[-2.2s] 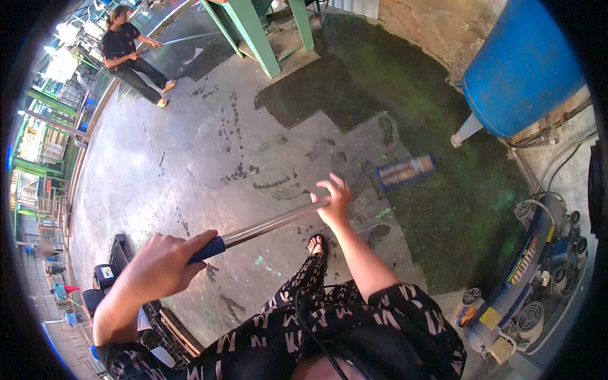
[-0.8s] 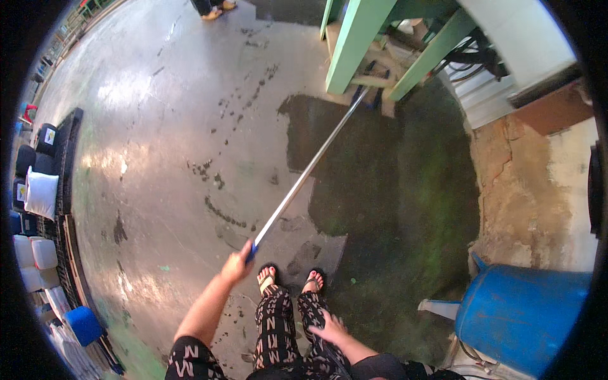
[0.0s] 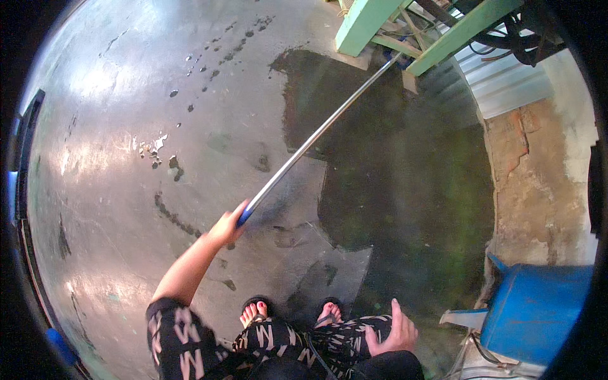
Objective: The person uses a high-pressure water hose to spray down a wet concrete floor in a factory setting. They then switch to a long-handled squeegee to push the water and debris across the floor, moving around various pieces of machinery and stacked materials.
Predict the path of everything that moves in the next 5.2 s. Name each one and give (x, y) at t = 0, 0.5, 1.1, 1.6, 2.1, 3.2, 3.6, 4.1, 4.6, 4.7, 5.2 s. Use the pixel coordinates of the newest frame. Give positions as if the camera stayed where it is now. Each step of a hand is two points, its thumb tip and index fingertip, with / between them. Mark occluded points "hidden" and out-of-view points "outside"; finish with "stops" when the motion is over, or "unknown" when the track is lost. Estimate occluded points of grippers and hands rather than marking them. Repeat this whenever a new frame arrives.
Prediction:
flat mop with metal pole and blue grip: (321, 130) (347, 97) (384, 134) (347, 117) (360, 132) (386, 149) (391, 150) (398, 169) (528, 266) (536, 283) (572, 280)
left hand: (248, 225)/(251, 200) (280, 156)/(287, 136) (326, 234)/(324, 234) (262, 227)/(254, 216) (304, 257)/(301, 261) (201, 292)/(193, 285) (211, 304)/(204, 299) (206, 331)/(196, 321) unknown
right hand: (373, 331)/(400, 302) (371, 327)/(400, 299) (342, 193)/(360, 189) (279, 180)/(285, 176) (315, 166)/(328, 159) (378, 184)/(383, 179) (384, 183)/(382, 190) (396, 273)/(401, 264) outside unknown

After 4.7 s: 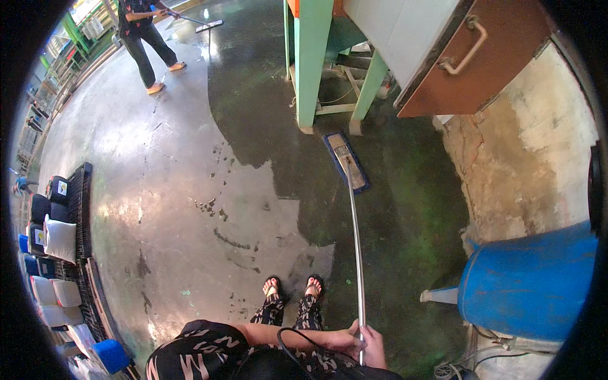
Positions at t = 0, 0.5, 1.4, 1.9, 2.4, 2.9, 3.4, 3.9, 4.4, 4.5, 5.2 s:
flat mop with metal pole and blue grip: (358, 242) (339, 236) (175, 204) (203, 181) (275, 169) (291, 170) (180, 217) (188, 343) outside outside outside
left hand: (364, 343)/(361, 324) (332, 327)/(335, 298) (110, 275)/(118, 258) (113, 269)/(126, 254) (221, 221)/(233, 209) (255, 216)/(257, 207) (76, 214)/(93, 201) unknown
right hand: (364, 326)/(359, 326) (340, 269)/(333, 271) (174, 218)/(174, 223) (213, 197)/(213, 202) (277, 183)/(260, 189) (199, 251)/(205, 244) (159, 217)/(162, 200) (151, 294)/(156, 295) outside outside outside

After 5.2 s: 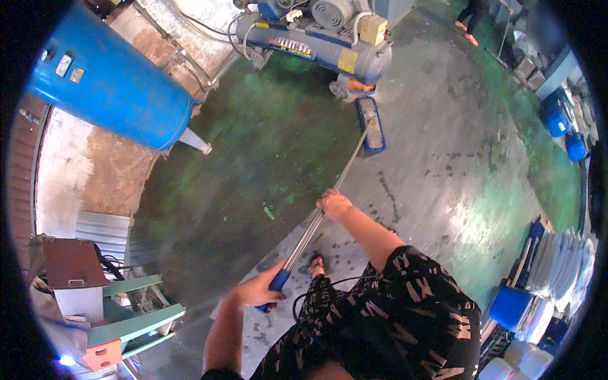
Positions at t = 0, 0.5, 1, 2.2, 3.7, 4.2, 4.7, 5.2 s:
flat mop with metal pole and blue grip: (337, 185) (406, 148) (430, 94) (437, 23) (385, 2) (396, 13) outside (422, 23)
left hand: (282, 301)/(283, 264) (391, 286)/(378, 237) (486, 128)/(449, 123) (480, 32)/(463, 30) (428, 21)/(416, 17) (456, 26)/(444, 25) (377, 3)/(370, 2) (468, 48)/(455, 42)
right hand: (325, 212)/(320, 208) (381, 190)/(378, 189) (416, 137)/(413, 139) (435, 40)/(432, 39) (449, 32)/(446, 32) (434, 19)/(435, 21) (461, 24)/(461, 25) (459, 42)/(458, 44)

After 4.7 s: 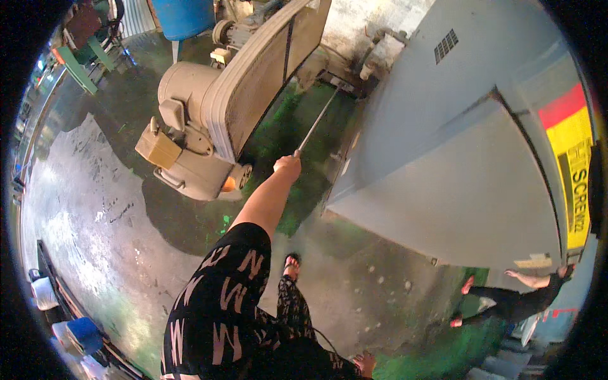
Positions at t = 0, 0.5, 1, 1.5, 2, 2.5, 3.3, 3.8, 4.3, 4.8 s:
flat mop with metal pole and blue grip: (317, 122) (230, 254) (232, 280) (253, 262) (207, 345) (315, 327) (368, 337) (307, 323) (378, 329) (409, 345)
left hand: (291, 166)/(295, 153) (177, 324)/(185, 305) (175, 365)/(177, 348) (210, 330)/(214, 304) unknown
right hand: (357, 352)/(360, 351) (303, 339)/(304, 338) (296, 324)/(298, 321) (259, 299)/(270, 279) (189, 329)/(196, 330) (285, 326)/(285, 325) (360, 327)/(365, 319) (272, 333)/(276, 328) (358, 313)/(362, 314) (401, 323)/(402, 324)

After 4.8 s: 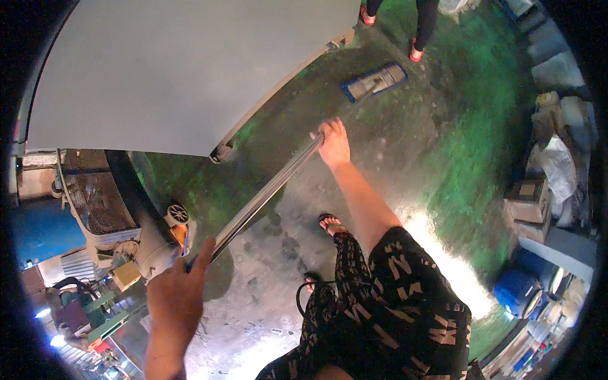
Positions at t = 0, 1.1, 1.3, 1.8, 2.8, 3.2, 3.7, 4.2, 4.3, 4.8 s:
flat mop with metal pole and blue grip: (309, 151) (238, 317) (286, 261) (391, 126) (264, 316) (354, 228) (268, 330) outside outside outside
right hand: (315, 134)/(321, 132) (228, 342)/(225, 338) (267, 300)/(263, 296) (402, 231)/(410, 214) (251, 324)/(253, 319) (368, 220)/(372, 197) (280, 312)/(266, 301) outside outside outside

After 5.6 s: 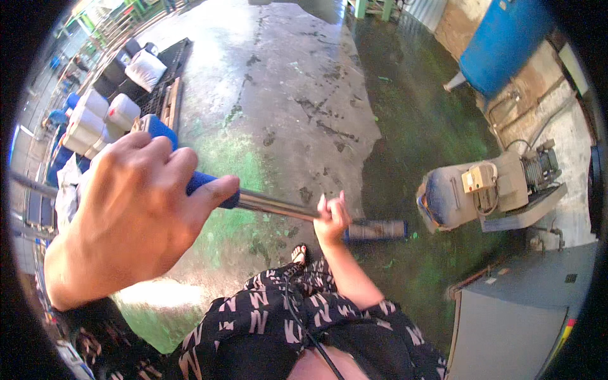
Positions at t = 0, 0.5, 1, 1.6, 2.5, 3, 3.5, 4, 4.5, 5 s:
flat mop with metal pole and blue grip: (309, 214) (341, 93) (331, 57) (328, 22) outside outside outside outside outside outside
left hand: (199, 206)/(222, 187) (293, 87)/(300, 80) (288, 47)/(285, 46) (306, 20)/(306, 18) outside outside (286, 1)/outside outside outside outside
right hand: (323, 199)/(329, 213) (328, 102)/(334, 102) (306, 80)/(309, 76) (318, 39)/(322, 33) (312, 6)/(313, 1) (310, 2)/(312, 2) (310, 31)/(316, 34) (321, 61)/(324, 63) outside outside

